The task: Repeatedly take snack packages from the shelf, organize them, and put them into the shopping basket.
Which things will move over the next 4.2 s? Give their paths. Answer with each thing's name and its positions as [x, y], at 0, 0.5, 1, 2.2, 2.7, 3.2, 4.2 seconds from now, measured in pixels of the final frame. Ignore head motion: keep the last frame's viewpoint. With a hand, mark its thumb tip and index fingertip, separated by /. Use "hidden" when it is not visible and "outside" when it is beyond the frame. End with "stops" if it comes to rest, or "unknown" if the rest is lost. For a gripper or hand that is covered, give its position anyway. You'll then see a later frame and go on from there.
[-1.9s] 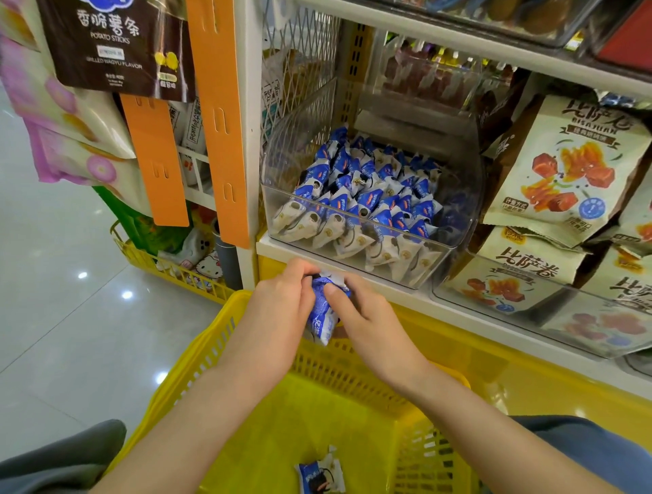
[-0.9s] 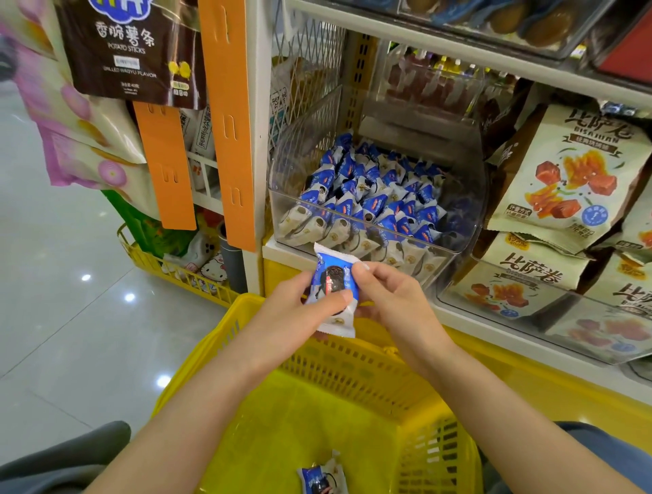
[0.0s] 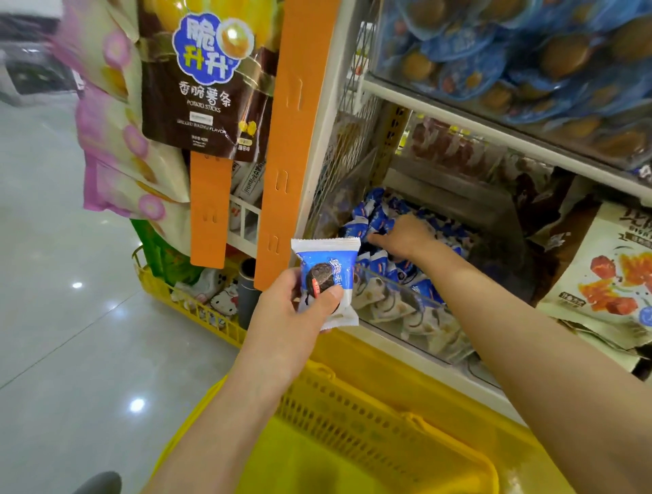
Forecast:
blue and white cookie packet: [327, 280] [322, 286] [354, 306] [378, 241] [375, 242] hidden hidden
blue and white cookie packet: [380, 232] [391, 221] [359, 316] [316, 304] [327, 307] [357, 343] [402, 357]
left hand: [337, 281]/[333, 268] [328, 285]/[329, 274] [388, 313]/[381, 279] [327, 282]/[321, 263] [337, 286]/[330, 275] [368, 334]/[371, 304] [409, 369]/[391, 349]
right hand: [367, 234]/[393, 238] [387, 216]/[404, 212] [373, 307]/[373, 286] [374, 224]/[391, 233] [369, 217]/[380, 228] [367, 293]/[356, 300] [424, 335]/[425, 342]

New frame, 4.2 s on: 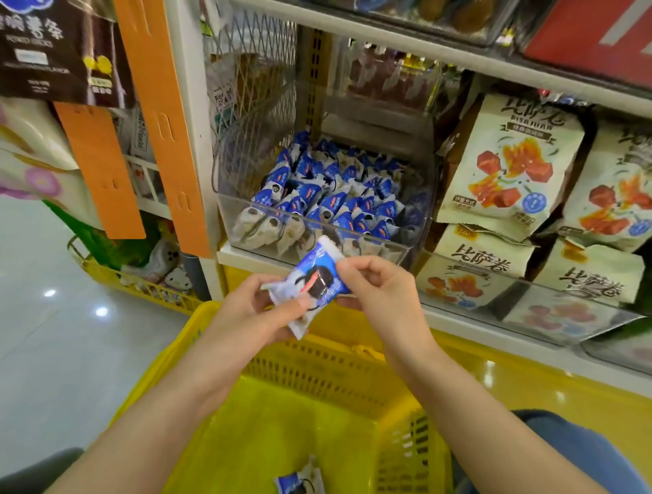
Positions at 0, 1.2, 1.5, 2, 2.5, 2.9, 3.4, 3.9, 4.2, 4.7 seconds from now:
blue and white cookie packet: [311, 286] [296, 329] [301, 305] [273, 281] [287, 298] [290, 310] [297, 311] [281, 296] [284, 299] [288, 291]
left hand: [310, 295]/[302, 282] [289, 287]/[291, 308] [273, 281]/[276, 295] [266, 279]/[284, 280] [301, 301]/[288, 275] [283, 295]/[291, 274] [285, 301]/[285, 280] [262, 280]/[284, 276] [268, 270]/[296, 287] [298, 293]/[300, 281]
right hand: [334, 264]/[332, 268] [291, 292]/[290, 297] [303, 285]/[301, 283] [290, 289]/[284, 282] [298, 288]/[300, 288] [291, 295]/[295, 294] [299, 286]/[290, 282] [278, 297]/[271, 268] [287, 295]/[295, 260] [300, 281]/[298, 258]

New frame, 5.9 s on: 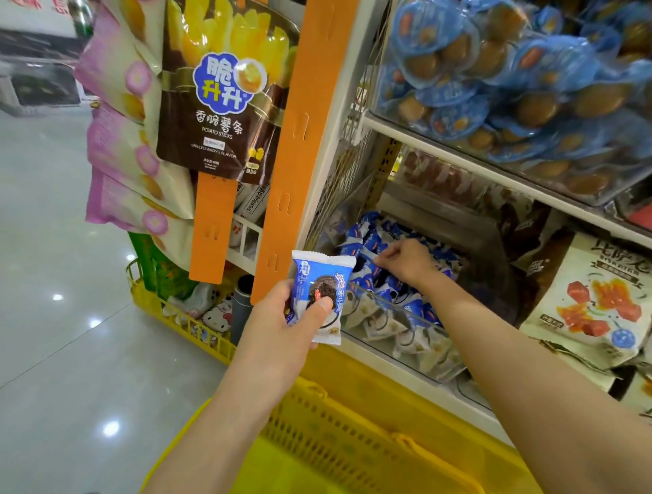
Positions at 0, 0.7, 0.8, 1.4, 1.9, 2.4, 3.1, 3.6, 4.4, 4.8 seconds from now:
blue and white cookie packet: [321, 295] [316, 290] [317, 291] [318, 290] [318, 289] [321, 292] [336, 303] [332, 298] [327, 302] [308, 294]
blue and white cookie packet: hidden hidden hidden hidden hidden hidden hidden hidden [395, 285] [384, 259]
left hand: [326, 293]/[323, 278] [322, 286]/[322, 275] [325, 286]/[324, 277] [325, 287]/[323, 280] [326, 288]/[325, 278] [329, 289]/[326, 278] [343, 298]/[338, 288] [338, 291]/[335, 286] [332, 293]/[331, 288] [326, 277]/[322, 272]
right hand: [374, 258]/[378, 262] [364, 259]/[365, 257] [366, 254]/[369, 253] [362, 259]/[361, 252] [354, 245]/[365, 254] [394, 216]/[384, 230] [376, 272]/[377, 256] [379, 254]/[386, 241] [387, 278]/[404, 279] [399, 232]/[397, 241]

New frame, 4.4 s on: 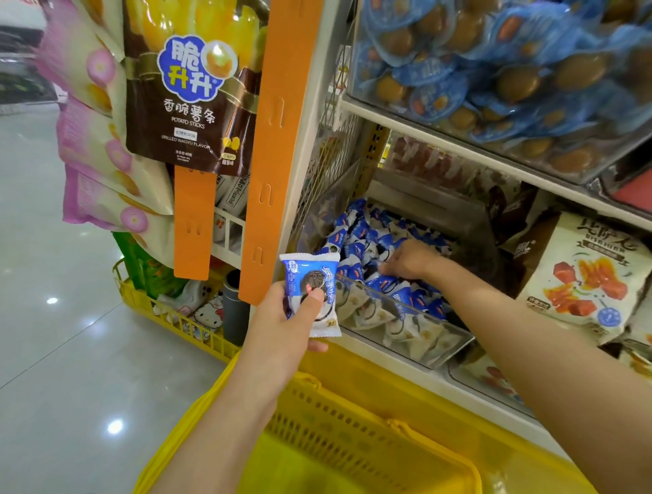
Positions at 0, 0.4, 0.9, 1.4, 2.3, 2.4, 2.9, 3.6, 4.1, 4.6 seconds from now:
blue and white cookie packet: [312, 293] [292, 286] [339, 281] [395, 235] [378, 272] [375, 271] [366, 259] [367, 257] hidden hidden
blue and white cookie packet: [385, 273] [368, 247] [345, 330] [308, 302] [309, 298] [306, 297] [310, 300] [309, 299] [311, 299] [302, 285]
left hand: [316, 284]/[316, 279] [307, 268]/[307, 264] [367, 331]/[361, 290] [326, 288]/[326, 275] [323, 284]/[316, 270] [321, 281]/[313, 267] [324, 284]/[314, 269] [322, 284]/[312, 269] [326, 286]/[319, 272] [310, 287]/[300, 268]
right hand: [376, 266]/[394, 266] [383, 219]/[382, 228] [352, 276]/[342, 285] [400, 213]/[409, 230] [369, 260]/[373, 261] [367, 258]/[364, 259] [367, 248]/[358, 242] [353, 234]/[357, 234] [371, 256]/[372, 246] [368, 252]/[368, 241]

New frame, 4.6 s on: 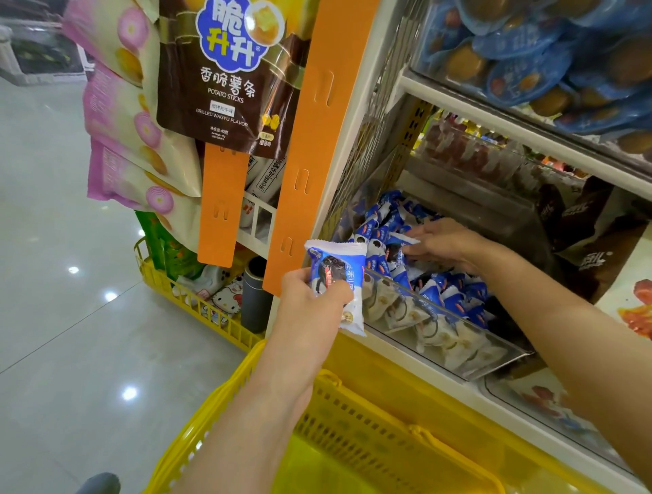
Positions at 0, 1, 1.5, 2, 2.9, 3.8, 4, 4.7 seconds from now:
blue and white cookie packet: [338, 283] [360, 295] [389, 395] [404, 399] [390, 382] [389, 408] [403, 359] [410, 371]
left hand: [348, 287]/[336, 264] [364, 301]/[351, 285] [394, 336]/[399, 352] [407, 350]/[411, 354] [380, 342]/[390, 360] [396, 358]/[397, 364] [401, 366]/[392, 349] [370, 338]/[381, 345]
right hand: [402, 249]/[402, 236] [402, 234]/[388, 249] [397, 351]/[390, 356] [417, 350]/[413, 359] [388, 383]/[387, 361] [403, 369]/[407, 379] [432, 341]/[433, 345] [405, 370]/[413, 348]

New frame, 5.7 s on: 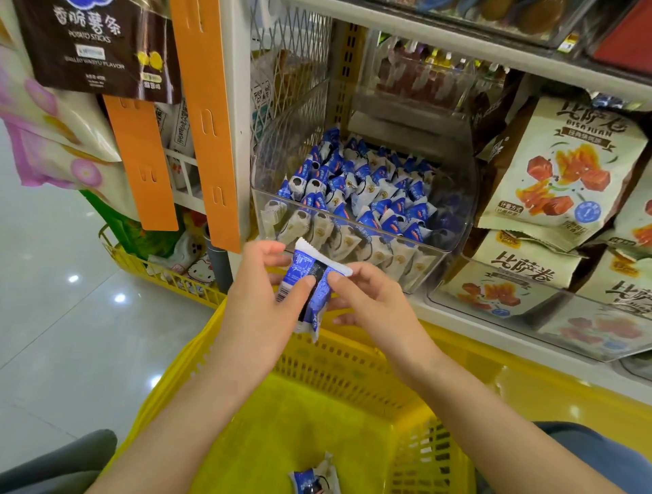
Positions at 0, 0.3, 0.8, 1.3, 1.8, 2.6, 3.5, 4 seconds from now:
blue and white cookie packet: [310, 285] [316, 289] [324, 297] [323, 314] [317, 302] [324, 290] [279, 234] [272, 231]
left hand: [310, 274]/[295, 248] [322, 285]/[317, 256] [328, 288]/[325, 271] [317, 286]/[328, 286] [298, 277]/[310, 261] [314, 268]/[330, 263] [275, 224]/[278, 218] [265, 222]/[270, 215]
right hand: [326, 274]/[323, 279] [327, 280]/[334, 286] [333, 281]/[329, 292] [327, 284]/[330, 292] [301, 303]/[306, 276] [310, 295]/[323, 257] [363, 170]/[360, 173] [370, 203]/[368, 202]

